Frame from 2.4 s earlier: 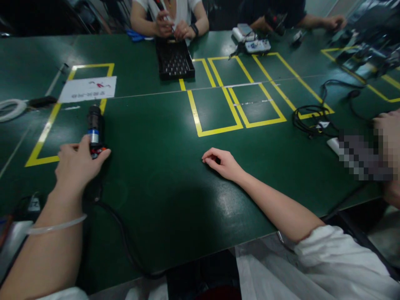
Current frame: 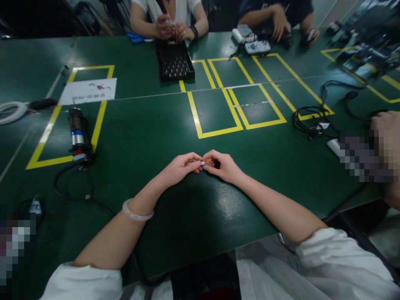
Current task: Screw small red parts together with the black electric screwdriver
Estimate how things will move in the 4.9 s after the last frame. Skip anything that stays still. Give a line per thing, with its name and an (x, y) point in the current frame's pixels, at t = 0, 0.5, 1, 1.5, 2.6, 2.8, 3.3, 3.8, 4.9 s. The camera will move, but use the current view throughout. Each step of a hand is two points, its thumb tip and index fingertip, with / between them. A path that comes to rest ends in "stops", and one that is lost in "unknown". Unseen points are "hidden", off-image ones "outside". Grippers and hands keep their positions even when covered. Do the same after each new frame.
black electric screwdriver: (78, 135) (78, 135) (78, 135) (78, 135) (78, 135) (78, 135) (78, 135) (78, 135) (120, 136)
left hand: (203, 164)/(204, 164) (204, 167)/(201, 163) (203, 169)/(200, 161) (203, 166)/(200, 161) (202, 168)/(199, 162) (202, 167)/(200, 162) (203, 165)/(200, 165) (184, 154)/(185, 148) (137, 160)/(123, 145)

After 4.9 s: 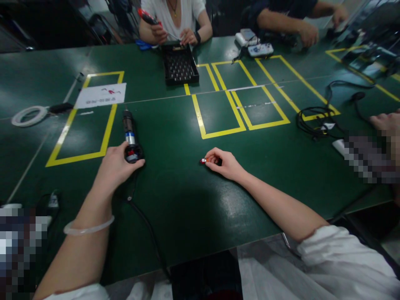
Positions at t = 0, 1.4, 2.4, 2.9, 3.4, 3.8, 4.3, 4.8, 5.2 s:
black electric screwdriver: (130, 136) (198, 139) (159, 138) (90, 138) (70, 138) (66, 143) stops
small red part with metal contacts: (203, 161) (203, 159) (156, 158) (117, 156) (76, 154) (131, 138) (207, 163) stops
left hand: (145, 158)/(131, 145) (206, 165)/(199, 145) (166, 156)/(154, 139) (106, 149)/(86, 143) (93, 151)/(65, 145) (134, 137)/(130, 137) (208, 164)/(208, 149) (208, 162)/(206, 163) (209, 165)/(206, 161)

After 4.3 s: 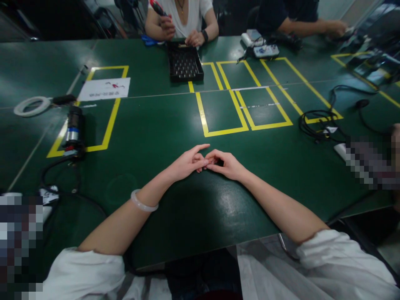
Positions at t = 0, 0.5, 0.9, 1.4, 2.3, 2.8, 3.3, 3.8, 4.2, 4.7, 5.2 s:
black electric screwdriver: (74, 132) (74, 132) (74, 132) (74, 132) (74, 132) (73, 132) (139, 132) (201, 136) (201, 137) (202, 135) (194, 134)
small red part with metal contacts: (208, 161) (209, 158) (208, 158) (206, 157) (204, 161) (204, 160) (205, 158) (211, 155) (207, 155) (205, 156) (191, 155)
left hand: (209, 162)/(210, 147) (210, 160)/(207, 161) (210, 163)/(207, 159) (208, 162)/(204, 157) (114, 145)/(91, 132) (90, 151)/(72, 146) (159, 154)/(145, 141) (205, 164)/(200, 140) (206, 164)/(201, 141) (208, 161)/(201, 139) (194, 156)/(189, 136)
right hand: (207, 167)/(205, 163) (207, 162)/(209, 158) (209, 159)/(208, 158) (208, 162)/(208, 160) (206, 165)/(205, 160) (206, 164)/(205, 161) (207, 162)/(206, 159) (214, 158)/(213, 157) (210, 159)/(208, 154) (211, 159)/(207, 159) (212, 160)/(207, 155)

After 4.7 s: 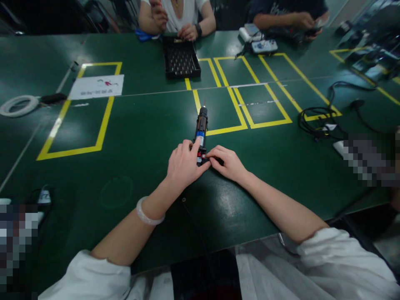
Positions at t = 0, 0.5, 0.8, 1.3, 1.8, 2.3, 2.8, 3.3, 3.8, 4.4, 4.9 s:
black electric screwdriver: (201, 136) (192, 135) (152, 129) (89, 127) stops
small red part with metal contacts: (204, 157) (189, 156) (151, 149) (92, 143) (96, 143) (95, 142) (133, 129) (205, 165) (205, 159) stops
left hand: (207, 161)/(200, 139) (193, 156)/(186, 136) (159, 147)/(146, 132) (106, 141)/(89, 132) (105, 143)/(92, 140) (104, 142)/(91, 141) (135, 133)/(135, 127) (207, 163)/(209, 149) (203, 156)/(203, 162) (208, 165)/(204, 162) (206, 163)/(204, 161)
right hand: (210, 159)/(206, 159) (211, 161)/(205, 155) (211, 160)/(207, 160) (211, 160)/(207, 161) (211, 160)/(207, 161) (210, 160)/(206, 161) (210, 159)/(206, 160) (204, 173)/(203, 165) (206, 165)/(206, 160) stops

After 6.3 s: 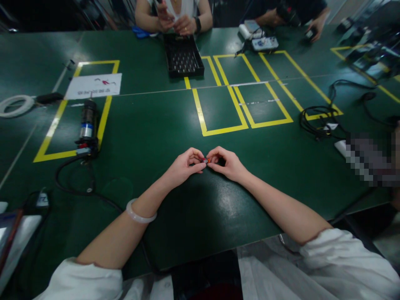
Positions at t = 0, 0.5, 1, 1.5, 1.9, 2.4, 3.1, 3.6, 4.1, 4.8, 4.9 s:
black electric screwdriver: (88, 127) (88, 127) (88, 127) (88, 127) (88, 127) (89, 127) (158, 132) (204, 138) (203, 138) (193, 135) (181, 133)
small red part with metal contacts: (206, 161) (205, 162) (205, 159) (205, 160) (207, 157) (205, 159) (205, 158) (209, 156) (206, 155) (188, 155) (176, 153)
left hand: (208, 166)/(204, 159) (207, 168)/(202, 161) (207, 165)/(204, 159) (206, 166)/(203, 160) (201, 163)/(201, 154) (109, 147)/(86, 135) (168, 158)/(155, 139) (206, 167)/(198, 144) (209, 164)/(199, 141) (192, 156)/(182, 135) (181, 154)/(170, 134)

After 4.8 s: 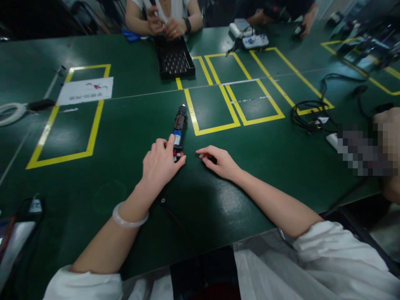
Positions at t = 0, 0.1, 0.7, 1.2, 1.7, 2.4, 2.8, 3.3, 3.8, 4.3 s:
black electric screwdriver: (179, 134) (166, 133) (76, 137) stops
small red part with metal contacts: (179, 155) (168, 154) (80, 155) (68, 152) (184, 157) (197, 159) stops
left hand: (184, 156)/(174, 136) (173, 155)/(161, 135) (93, 152)/(74, 150) (81, 153)/(71, 154) (183, 153)/(186, 145) (195, 157)/(196, 161) (198, 162)/(196, 161) stops

